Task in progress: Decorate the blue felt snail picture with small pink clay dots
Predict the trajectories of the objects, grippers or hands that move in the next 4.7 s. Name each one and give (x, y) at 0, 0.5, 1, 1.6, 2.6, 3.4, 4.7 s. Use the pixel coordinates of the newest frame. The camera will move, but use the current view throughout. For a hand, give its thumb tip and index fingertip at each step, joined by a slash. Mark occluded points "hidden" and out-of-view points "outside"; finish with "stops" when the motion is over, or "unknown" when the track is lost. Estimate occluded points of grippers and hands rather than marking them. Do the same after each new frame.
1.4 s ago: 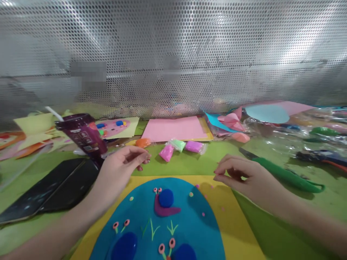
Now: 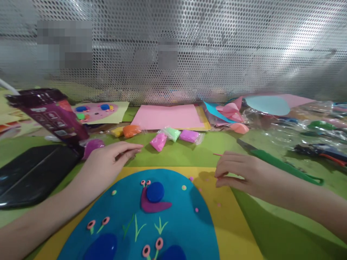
left hand: (135, 151)/(141, 150) (142, 153)/(140, 155) (141, 152)/(140, 149) (140, 150)/(138, 152) (142, 154)/(142, 156) (198, 247)/(202, 238) (189, 215)/(195, 220)
right hand: (215, 175)/(219, 183) (216, 181)/(214, 188) (219, 178)/(216, 189) (216, 166)/(210, 169) (203, 171)/(201, 177) (209, 251)/outside (208, 217)/(194, 230)

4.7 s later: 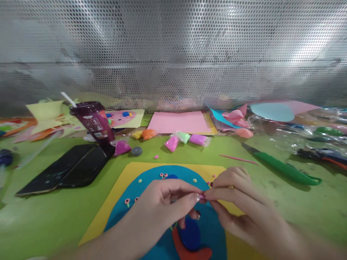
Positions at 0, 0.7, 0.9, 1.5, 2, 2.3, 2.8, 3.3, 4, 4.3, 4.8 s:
left hand: (201, 193)/(206, 198) (172, 158)/(174, 161) (165, 151)/(163, 152) (177, 149)/(180, 151) (179, 154)/(178, 158) (177, 155)/(180, 156) (177, 155)/(179, 155) (178, 154)/(179, 154) (183, 163)/(187, 161) (188, 163)/(191, 163) (199, 169)/(201, 169)
right hand: (215, 195)/(206, 200) (218, 183)/(215, 187) (218, 181)/(220, 189) (224, 169)/(217, 169) (221, 162)/(223, 168) (226, 157)/(218, 160) (223, 164)/(224, 170) (224, 163)/(224, 168) (225, 162)/(217, 163) (223, 159)/(218, 160) (216, 172)/(215, 177)

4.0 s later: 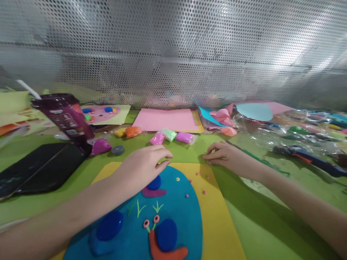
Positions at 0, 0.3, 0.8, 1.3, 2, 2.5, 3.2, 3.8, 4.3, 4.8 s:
pink clay dot: (185, 176) (185, 176) (190, 177) (196, 178) (187, 165) (198, 178) (196, 180) (191, 167) (196, 172) (198, 177)
pink clay dot: (191, 181) (191, 181) hidden hidden hidden (200, 176) (197, 181) (193, 167) (197, 173) hidden
left hand: (166, 161)/(171, 159) (171, 161)/(175, 161) (181, 167)/(184, 167) (199, 175)/(199, 184) (191, 163)/(183, 169) (199, 182)/(200, 182) (197, 178)/(198, 187) (191, 167)/(191, 169) (196, 173)/(195, 176) (198, 178)/(197, 183)
right hand: (208, 159)/(201, 160) (206, 156)/(202, 157) (198, 169)/(198, 174) (200, 175)/(196, 181) (192, 179)/(189, 182) (207, 173)/(201, 180) (206, 176)/(195, 182) (209, 175)/(209, 182) (213, 167)/(204, 170) (207, 176)/(198, 178)

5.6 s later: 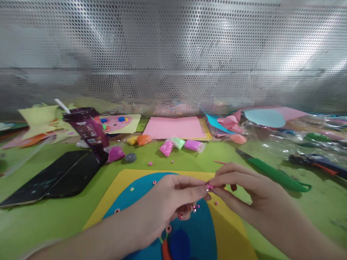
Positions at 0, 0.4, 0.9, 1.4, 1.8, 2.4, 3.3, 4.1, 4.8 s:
pink clay dot: (209, 187) (208, 187) (209, 189) (206, 184) (204, 180) (210, 184) (213, 189) (211, 186) (202, 177)
left hand: (211, 189)/(211, 194) (207, 183)/(210, 199) (208, 185)/(208, 200) (205, 180)/(207, 190) (204, 178)/(205, 185) (208, 179)/(208, 189) (211, 184)/(210, 196) (212, 181)/(206, 195) (203, 171)/(198, 182)
right hand: (216, 187)/(210, 189) (216, 185)/(208, 189) (214, 187)/(208, 187) (226, 161)/(219, 163) (219, 169)/(218, 172) (225, 181)/(220, 186) (219, 185)/(211, 187) (220, 185)/(212, 184) (221, 199)/(217, 207)

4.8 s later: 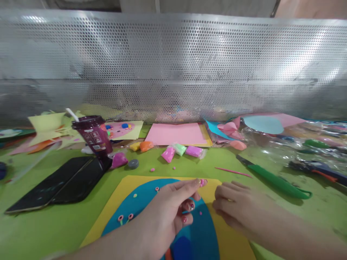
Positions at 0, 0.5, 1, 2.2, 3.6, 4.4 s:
pink clay dot: (203, 183) (213, 195) (213, 195) (215, 197) (207, 186) (213, 197)
pink clay dot: (217, 202) (216, 196) (215, 196) (216, 199) (208, 186) (214, 198)
left hand: (204, 178)/(200, 189) (212, 191)/(204, 209) (212, 190)/(206, 207) (214, 190)/(211, 205) (208, 181)/(204, 190) (215, 190)/(204, 209)
right hand: (222, 206)/(219, 214) (237, 198)/(215, 201) (230, 196)/(214, 198) (228, 206)/(216, 199) (225, 187)/(223, 190) (223, 199)/(215, 199)

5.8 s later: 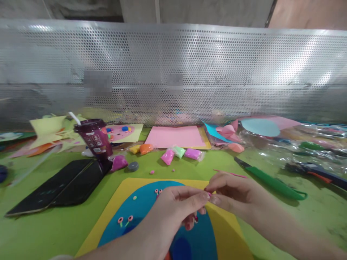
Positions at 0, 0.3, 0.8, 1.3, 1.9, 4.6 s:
left hand: (211, 192)/(210, 203) (211, 191)/(210, 203) (207, 187)/(205, 197) (211, 192)/(209, 201) (210, 193)/(207, 200) (212, 196)/(211, 195)
right hand: (210, 193)/(208, 195) (213, 186)/(208, 195) (210, 185)/(209, 193) (212, 182)/(210, 194) (209, 184)/(209, 197) unknown

